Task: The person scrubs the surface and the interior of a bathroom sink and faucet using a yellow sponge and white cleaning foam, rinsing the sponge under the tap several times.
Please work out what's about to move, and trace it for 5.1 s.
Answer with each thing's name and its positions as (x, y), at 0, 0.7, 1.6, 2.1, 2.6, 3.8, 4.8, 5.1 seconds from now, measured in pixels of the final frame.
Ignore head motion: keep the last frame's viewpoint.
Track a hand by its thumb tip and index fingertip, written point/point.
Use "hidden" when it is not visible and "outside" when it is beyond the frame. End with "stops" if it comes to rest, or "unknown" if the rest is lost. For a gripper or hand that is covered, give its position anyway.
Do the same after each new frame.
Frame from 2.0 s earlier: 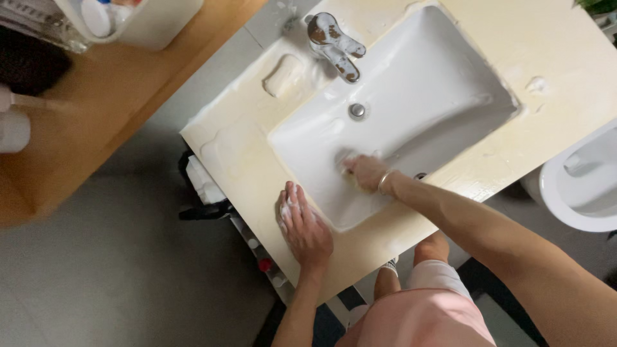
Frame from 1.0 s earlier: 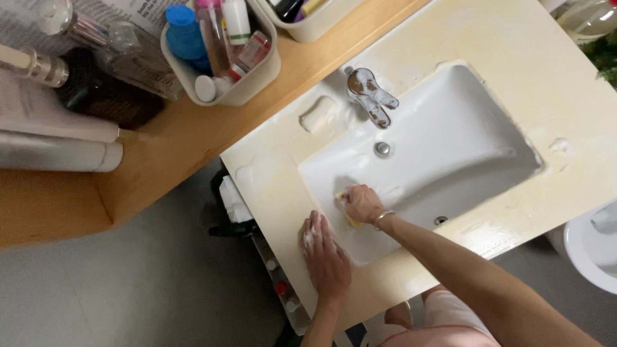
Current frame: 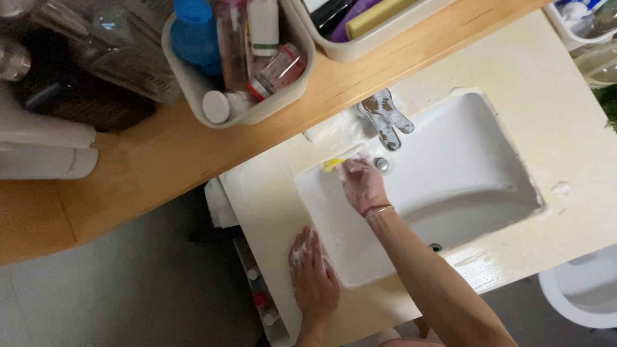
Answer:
yellow sponge: (337, 164) (320, 175) (312, 181) (343, 166) (373, 155) (373, 158) (439, 123) (374, 164)
left hand: (323, 259)/(312, 231) (325, 258)/(314, 232) (326, 258)/(314, 232) (326, 259)/(312, 231) (329, 254)/(317, 230) (371, 181)/(372, 161) (434, 146)/(432, 135) (372, 177)/(369, 171)
right hand: (350, 166)/(358, 162) (328, 175)/(327, 172) (328, 178)/(323, 175) (345, 172)/(346, 167) (386, 163)/(380, 162) (386, 172)/(384, 166) (438, 143)/(438, 124) (381, 175)/(381, 177)

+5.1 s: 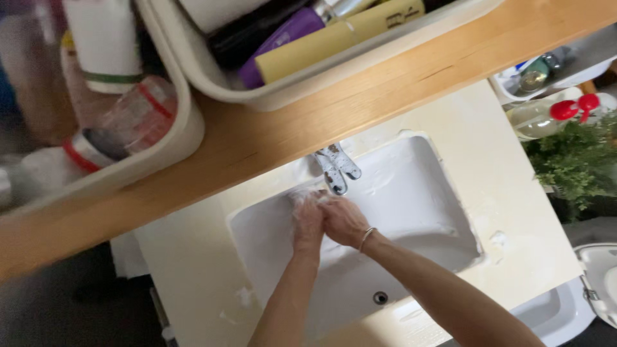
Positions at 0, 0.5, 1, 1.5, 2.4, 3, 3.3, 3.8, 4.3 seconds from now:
yellow sponge: (318, 196) (381, 161) (295, 196) (339, 183) (394, 185) (389, 221) (375, 219) (359, 205) (390, 231)
left hand: (316, 208)/(314, 200) (370, 183)/(368, 176) (291, 209)/(290, 204) (337, 191)/(336, 185) (384, 201)/(385, 205) (374, 220)/(377, 220) (366, 224)/(368, 216) (361, 220)/(361, 215) (376, 236)/(380, 233)
right hand: (323, 214)/(323, 215) (376, 185)/(379, 174) (291, 221)/(285, 208) (338, 203)/(342, 204) (402, 202)/(403, 208) (392, 226)/(389, 224) (380, 217)/(375, 214) (370, 216)/(362, 212) (391, 222)/(387, 222)

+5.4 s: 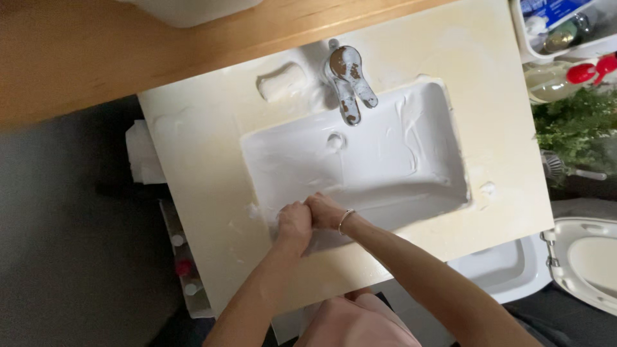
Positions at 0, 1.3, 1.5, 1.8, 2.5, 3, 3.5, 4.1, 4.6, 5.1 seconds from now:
yellow sponge: hidden (270, 167) (287, 178) (284, 157) (284, 151) (285, 146) (270, 156) (277, 163) (274, 154) (296, 176)
left hand: (304, 218)/(305, 222) (261, 188)/(264, 186) (277, 188)/(278, 190) (277, 172)/(277, 169) (281, 150)/(276, 141) (291, 165)/(285, 152) (282, 170)/(282, 160) (284, 171)/(282, 169) (286, 173)/(285, 165) (298, 191)/(306, 180)
right hand: (314, 223)/(312, 218) (277, 178)/(274, 180) (294, 187)/(282, 180) (289, 172)/(282, 168) (302, 151)/(294, 142) (382, 183)/(376, 169) (377, 218)/(380, 213) (381, 222)/(384, 220) (379, 219)/(385, 230) (378, 226)/(381, 227)

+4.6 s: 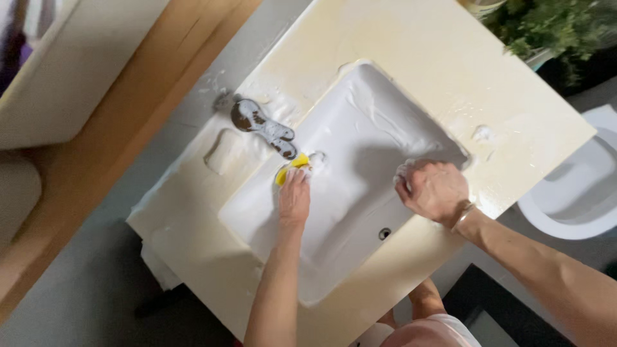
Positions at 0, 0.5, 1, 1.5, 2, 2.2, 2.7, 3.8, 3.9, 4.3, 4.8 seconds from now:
yellow sponge: (292, 169) (316, 178) (329, 179) (329, 171) (328, 171) (331, 167) (339, 160) (343, 168) (341, 167) (333, 170) (314, 174)
left hand: (311, 178)/(308, 172) (326, 189)/(327, 176) (343, 199)/(329, 183) (339, 188)/(327, 180) (337, 186)/(328, 180) (347, 177)/(341, 181) (352, 163)/(332, 164) (350, 171)/(332, 166) (345, 175)/(333, 174) (341, 189)/(336, 186) (313, 189)/(315, 177)
right hand: (398, 182)/(416, 188) (396, 192)/(406, 189) (399, 190)/(409, 189) (400, 191)/(413, 192) (403, 192)/(415, 191) stops

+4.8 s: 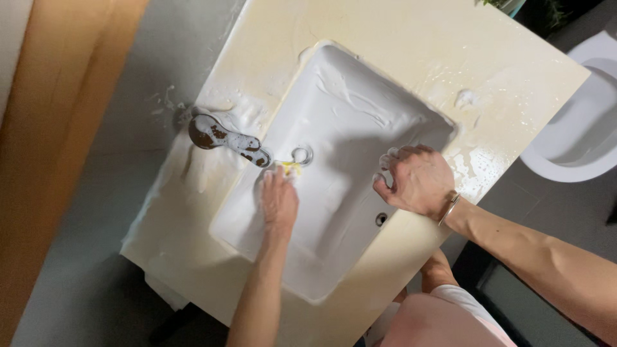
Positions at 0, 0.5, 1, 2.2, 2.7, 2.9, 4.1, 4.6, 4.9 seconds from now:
yellow sponge: (287, 170) (286, 158) (284, 160) (284, 166) (285, 159) (288, 150) (317, 156) (308, 138) (303, 137)
left hand: (290, 186)/(290, 173) (290, 178)/(287, 175) (293, 180)/(289, 177) (294, 181)/(291, 176) (294, 176)/(289, 169) (285, 174)/(283, 165) (326, 201)/(297, 188) (310, 256)/(299, 244) (306, 257)/(297, 247)
right hand: (379, 179)/(393, 172) (382, 180)/(393, 172) (377, 183)/(391, 176) (377, 181)/(389, 174) (379, 181)/(391, 174) (378, 180)/(388, 170) (307, 156)/(313, 155) (299, 140)/(307, 130) (293, 137)/(295, 128)

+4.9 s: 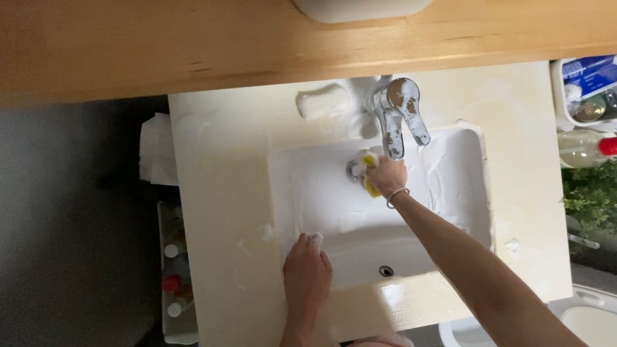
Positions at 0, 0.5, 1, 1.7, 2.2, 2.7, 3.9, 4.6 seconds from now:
yellow sponge: (371, 174) (370, 172) (370, 181) (371, 181) (364, 172) (355, 188) (359, 168) (322, 174)
left hand: (322, 251)/(319, 236) (323, 253)/(318, 241) (322, 252)/(317, 238) (322, 252)/(319, 238) (323, 253)/(319, 240) (323, 249)/(320, 234) (351, 167)/(346, 170) (315, 179)/(311, 179)
right hand: (367, 167)/(372, 164) (365, 166)/(373, 166) (367, 171)/(374, 172) (366, 170)/(375, 172) (360, 167)/(367, 165) (357, 176)/(366, 181) (414, 248)/(418, 240) (408, 252)/(410, 247)

